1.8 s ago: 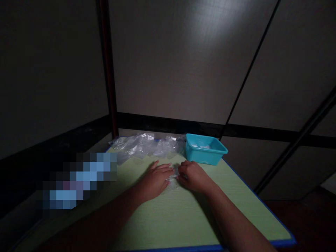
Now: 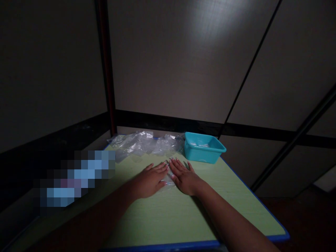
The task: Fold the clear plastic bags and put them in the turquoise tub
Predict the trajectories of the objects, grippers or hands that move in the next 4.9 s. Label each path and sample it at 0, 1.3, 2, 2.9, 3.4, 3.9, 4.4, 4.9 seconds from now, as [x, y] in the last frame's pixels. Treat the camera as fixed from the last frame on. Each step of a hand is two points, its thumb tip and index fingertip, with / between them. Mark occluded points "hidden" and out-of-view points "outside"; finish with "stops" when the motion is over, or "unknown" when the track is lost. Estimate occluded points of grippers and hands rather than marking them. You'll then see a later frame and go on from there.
small folded clear plastic bag: [169, 179] [174, 178] [172, 174] [162, 170] [164, 172] [167, 174] [168, 177] [173, 172]
left hand: [165, 183]/[171, 170] [177, 203]/[178, 175] unknown
right hand: [172, 176]/[169, 162] [177, 169]/[173, 159] [177, 166]/[173, 157] [172, 174]/[171, 158] [171, 169]/[169, 158] unknown

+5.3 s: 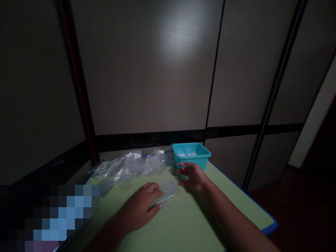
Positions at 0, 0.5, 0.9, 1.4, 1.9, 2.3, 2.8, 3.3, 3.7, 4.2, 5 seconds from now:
small folded clear plastic bag: [166, 192] [165, 193] [166, 192] [166, 190] [166, 188] [164, 191] [164, 191] [162, 196] [160, 197] [158, 198] [161, 198]
left hand: [160, 206]/[166, 197] [161, 208]/[166, 201] [162, 209]/[166, 201] [163, 210]/[168, 199] [166, 216]/[171, 197] [166, 216]/[171, 197] [166, 217]/[171, 196] [166, 217]/[170, 200] [157, 191]/[159, 196] [152, 190]/[153, 189] [159, 200]/[158, 199]
right hand: [185, 164]/[179, 165] [183, 167]/[181, 172] [176, 180]/[176, 185] [176, 183]/[177, 184] [169, 178]/[169, 180] [165, 191]/[161, 186] [166, 187]/[161, 176] [164, 194]/[156, 182] [165, 195]/[156, 182] [164, 208]/[154, 188] [163, 211]/[156, 182]

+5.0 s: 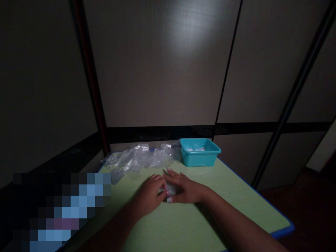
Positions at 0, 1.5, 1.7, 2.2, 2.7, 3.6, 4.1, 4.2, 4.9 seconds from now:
left hand: [167, 191]/[166, 190] [168, 196]/[167, 179] [168, 197]/[166, 180] unknown
right hand: [171, 201]/[164, 174] [172, 192]/[168, 176] [172, 188]/[169, 173] [172, 188]/[167, 176] [172, 192]/[169, 173] [177, 173]/[171, 167] [174, 186]/[171, 168] [175, 186]/[172, 168] [177, 187]/[174, 168]

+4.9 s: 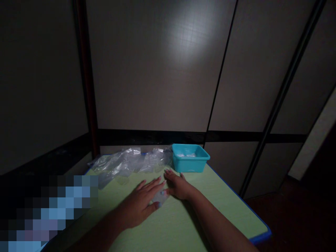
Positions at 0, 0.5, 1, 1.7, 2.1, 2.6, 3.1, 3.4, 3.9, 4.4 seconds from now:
small folded clear plastic bag: [160, 197] [160, 197] [157, 193] [149, 187] [153, 189] [151, 187] [147, 187] [148, 188] stops
left hand: [160, 206]/[166, 186] [161, 206]/[167, 189] [153, 195]/[157, 183] [148, 190]/[146, 178] [152, 192]/[157, 181] [145, 189]/[150, 180] [147, 193]/[148, 178] stops
right hand: [166, 193]/[164, 173] [165, 193]/[164, 173] [163, 189]/[158, 176] [152, 215]/[148, 190] [154, 222]/[148, 199] [154, 220]/[148, 192] [154, 187]/[154, 181] [156, 176]/[157, 174] [159, 174]/[161, 177] [160, 175]/[162, 177]

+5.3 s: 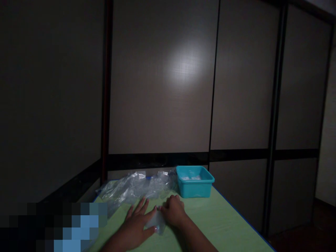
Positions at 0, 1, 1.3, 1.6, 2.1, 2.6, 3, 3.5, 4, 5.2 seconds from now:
small folded clear plastic bag: [157, 221] [157, 222] [157, 222] [156, 222] [155, 220] [155, 212] [157, 209] [169, 193] [180, 189] [194, 185]
turquoise plastic tub: [195, 181] [195, 181] [195, 181] [195, 181] [195, 181] [195, 181] [195, 181] [195, 181] [195, 181] [194, 191]
right hand: [160, 207]/[166, 207] [163, 204]/[165, 208] [159, 210]/[165, 212] [159, 214]/[164, 213] [159, 212]/[161, 210] [159, 200]/[162, 202] [162, 194]/[164, 201] [176, 182]/[174, 187] [184, 179]/[184, 182] [194, 172]/[195, 172]

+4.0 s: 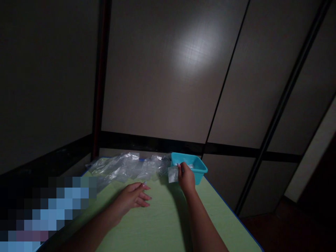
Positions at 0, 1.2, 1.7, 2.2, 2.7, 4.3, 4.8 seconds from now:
small folded clear plastic bag: [173, 174] [185, 169] [178, 167] [177, 168] [176, 168] hidden [175, 164]
turquoise plastic tub: [190, 168] [186, 177] [185, 177] stops
left hand: [147, 183]/[149, 189] [147, 185]/[149, 193] [147, 185]/[149, 194] [145, 182]/[149, 193] [145, 184]/[149, 194] [146, 184]/[150, 196] [145, 185]/[144, 192]
right hand: [179, 165]/[178, 168] [189, 160]/[190, 161] [179, 161]/[179, 164] [176, 164]/[178, 171] [179, 175]/[179, 175] unknown

